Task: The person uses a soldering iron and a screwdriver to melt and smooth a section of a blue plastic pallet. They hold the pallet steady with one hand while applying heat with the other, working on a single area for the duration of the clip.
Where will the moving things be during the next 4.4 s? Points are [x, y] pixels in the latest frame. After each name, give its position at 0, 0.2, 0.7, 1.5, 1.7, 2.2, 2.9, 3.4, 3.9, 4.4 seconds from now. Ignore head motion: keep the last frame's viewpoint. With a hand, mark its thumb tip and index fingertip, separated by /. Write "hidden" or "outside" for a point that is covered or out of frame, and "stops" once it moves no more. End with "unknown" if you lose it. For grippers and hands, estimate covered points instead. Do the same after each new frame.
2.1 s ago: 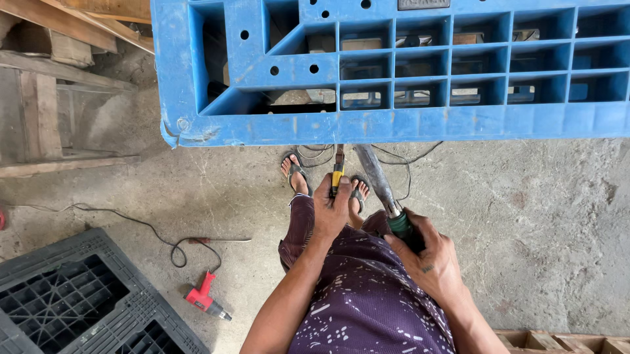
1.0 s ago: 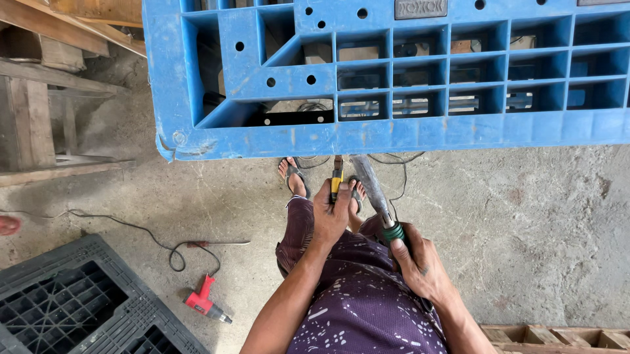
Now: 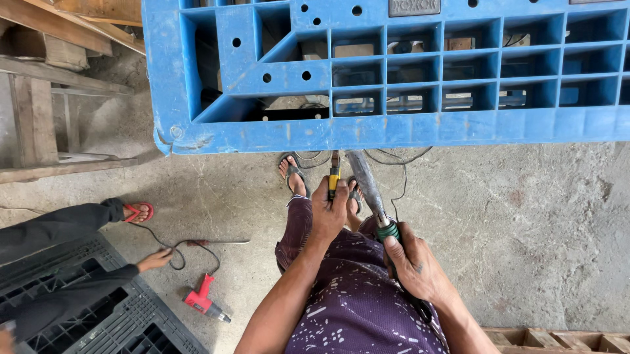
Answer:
soldering iron with green and black handle: [380, 216] [381, 217] [374, 218] [376, 226] [369, 223] [367, 222] stops
right hand: [387, 235]/[389, 245] [386, 236]/[389, 245] [381, 237]/[382, 242] [384, 245]/[375, 248] [377, 242]/[367, 243] [377, 244]/[367, 238] [372, 243]/[365, 230] [372, 245]/[368, 232] [371, 244]/[357, 240] [369, 245]/[361, 237]

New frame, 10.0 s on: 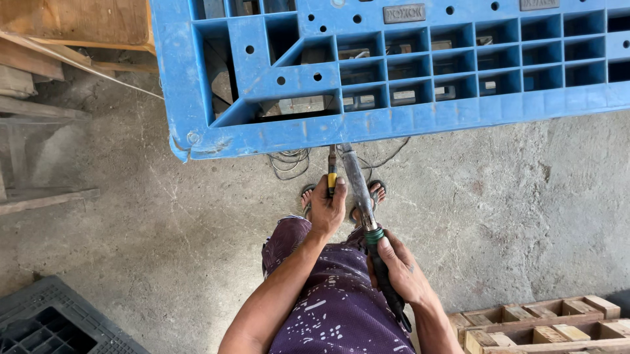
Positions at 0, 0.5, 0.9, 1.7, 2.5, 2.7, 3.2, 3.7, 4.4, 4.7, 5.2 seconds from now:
left hand: [342, 182]/[344, 191] [344, 182]/[344, 192] [343, 183]/[344, 193] [337, 185]/[334, 196] [337, 186]/[334, 196] [337, 187]/[334, 197] [336, 184]/[331, 195] [335, 185]/[331, 195] [329, 189]/[326, 197] stops
right hand: [382, 236]/[368, 240] [385, 239]/[371, 239] [393, 236]/[380, 246] [396, 238]/[380, 241] [383, 238]/[370, 239] [382, 238]/[370, 239] [382, 235]/[368, 238] [380, 237]/[369, 240] [386, 235]/[370, 234] [389, 237]/[375, 237] [382, 235]/[370, 240]

